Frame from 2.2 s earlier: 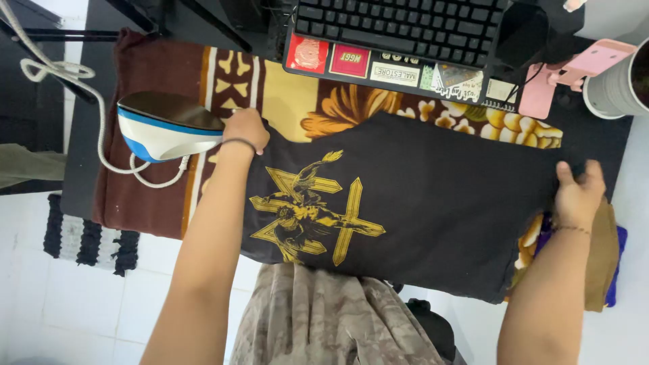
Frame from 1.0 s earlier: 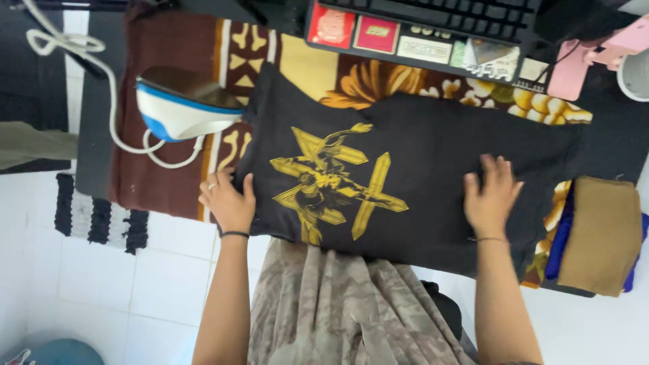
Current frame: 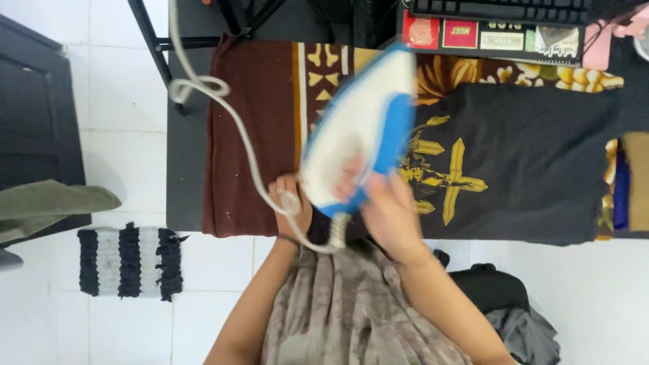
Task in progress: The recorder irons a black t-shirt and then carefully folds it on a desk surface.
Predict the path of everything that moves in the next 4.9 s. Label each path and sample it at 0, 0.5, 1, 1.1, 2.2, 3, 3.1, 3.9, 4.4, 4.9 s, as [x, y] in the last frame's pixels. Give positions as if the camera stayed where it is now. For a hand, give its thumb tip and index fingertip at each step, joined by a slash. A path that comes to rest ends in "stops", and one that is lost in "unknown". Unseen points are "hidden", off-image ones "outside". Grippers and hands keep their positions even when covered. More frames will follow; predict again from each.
black t-shirt with yellow print: [461, 167] [462, 165] [465, 157] [465, 157] [465, 157] [479, 150] [473, 145] [462, 154] [462, 154] [451, 147]
white and blue corded iron: [360, 132] [402, 199] [357, 128] [357, 137] [370, 121] [399, 141] [395, 128] [381, 136] [424, 185] [456, 173]
left hand: [301, 186]/[298, 180] [321, 120]/[316, 117] [320, 113]/[310, 109] [317, 112]/[308, 108] [298, 201]/[297, 209] [317, 214]/[309, 218] [315, 210]/[308, 216] [313, 234]/[293, 220] [332, 109]/[324, 100] [435, 84]/[424, 86]
right hand: [375, 176]/[358, 163] [408, 183]/[406, 192] [348, 109]/[363, 119] [349, 128]/[365, 133] [364, 103]/[385, 100] [390, 136]/[408, 126] [388, 121]/[404, 110] [364, 126]/[385, 119] [407, 178]/[423, 171] [444, 173]/[458, 179]

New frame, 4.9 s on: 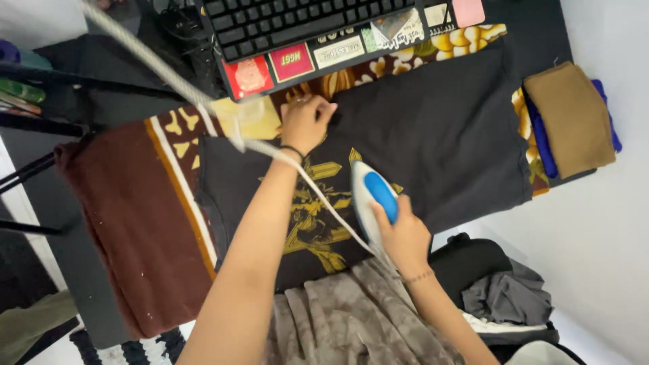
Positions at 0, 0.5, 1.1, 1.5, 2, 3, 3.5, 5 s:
black t-shirt with yellow print: [375, 167] [368, 174] [380, 180] stops
white and blue corded iron: [377, 208] [379, 201] [349, 183] [365, 116] [477, 128] [500, 103] [481, 129] [267, 225]
left hand: [335, 107]/[327, 111] [331, 89]/[321, 90] [298, 135]/[291, 134] [309, 137]/[309, 124] [339, 133]/[331, 110] [340, 92]/[368, 81] [210, 256]/[222, 239] outside
right hand: [369, 204]/[390, 202] [372, 197]/[385, 199] [345, 169]/[365, 149] [359, 98]/[377, 97] [484, 104]/[501, 113] [511, 74]/[520, 87] [481, 111]/[505, 111] [248, 222]/[259, 208]

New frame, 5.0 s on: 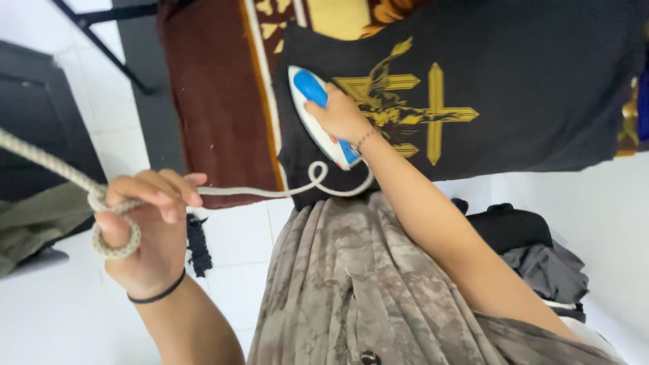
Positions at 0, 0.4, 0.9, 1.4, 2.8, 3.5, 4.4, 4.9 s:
white and blue corded iron: [322, 117] [291, 151] [311, 137] [311, 152] [460, 158] [556, 183] [523, 136] [483, 107]
left hand: [95, 224]/[166, 211] [92, 224]/[156, 212] [99, 224]/[156, 217] [94, 214]/[141, 210] [337, 206]/[362, 204] [373, 188]/[400, 187] [309, 193]/[327, 203] [294, 210]/[319, 205]
right hand: [306, 105]/[317, 100] [276, 151]/[291, 139] [302, 127]/[324, 124] [301, 146]/[324, 143] [456, 148]/[485, 139] [569, 163]/[580, 175] [516, 136]/[555, 117] [480, 90]/[524, 68]

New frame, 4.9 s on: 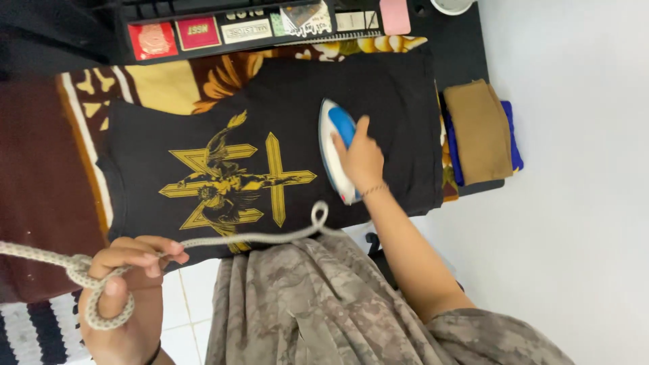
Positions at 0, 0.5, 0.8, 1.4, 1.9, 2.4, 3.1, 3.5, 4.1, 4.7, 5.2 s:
white and blue corded iron: [341, 150] [344, 153] [332, 151] [267, 180] [266, 142] [214, 119] [326, 130] [361, 94] [406, 115] [421, 192] [285, 186]
left hand: [112, 281]/[150, 269] [111, 308]/[152, 291] [100, 315]/[145, 297] [66, 323]/[110, 302] [62, 323]/[110, 302] [61, 323]/[110, 299] [93, 294]/[134, 277] [125, 272]/[161, 260] [139, 243]/[169, 242] [158, 233]/[185, 232] [35, 268]/[74, 268]
right hand: [334, 136]/[365, 118] [339, 140]/[371, 114] [322, 145]/[347, 118] [252, 190]/[259, 160] [255, 151]/[261, 123] [191, 122]/[202, 91] [310, 126]/[331, 104] [349, 71]/[376, 64] [405, 93]/[435, 95] [425, 173]/[436, 182] [266, 185]/[284, 172]

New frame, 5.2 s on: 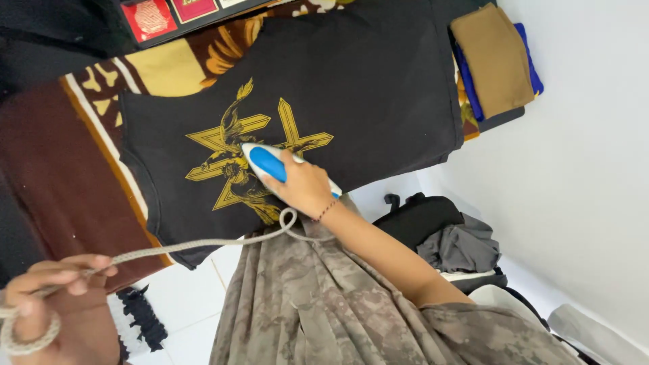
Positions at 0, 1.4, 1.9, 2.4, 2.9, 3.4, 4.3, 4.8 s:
black t-shirt with yellow print: [299, 122] [299, 122] [299, 122] [299, 122] [299, 122] [299, 122] [281, 146] [270, 136]
white and blue corded iron: [284, 174] [429, 91] [143, 149] outside outside outside outside outside
left hand: [37, 301]/[76, 293] [112, 252]/[143, 240] outside outside outside outside [128, 151]/[100, 151] [80, 144]/[85, 152]
right hand: [264, 177]/[282, 159] [437, 59]/[449, 73] [150, 202]/[134, 187] outside outside outside [436, 128]/[438, 125] outside

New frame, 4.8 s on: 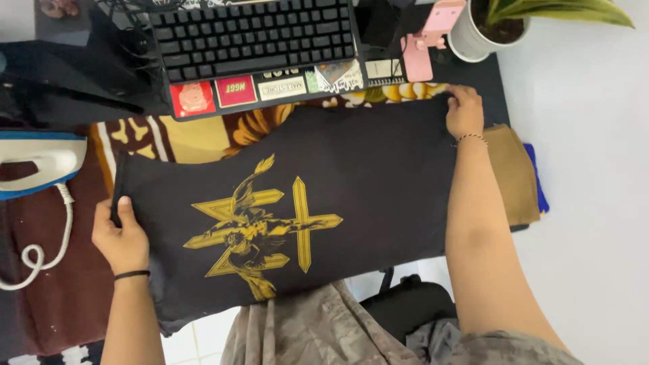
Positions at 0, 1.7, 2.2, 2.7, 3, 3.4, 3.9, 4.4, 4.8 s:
black t-shirt with yellow print: [304, 208] hidden [333, 361] [320, 229] [298, 226] [295, 220] [292, 223] [287, 222] [282, 217]

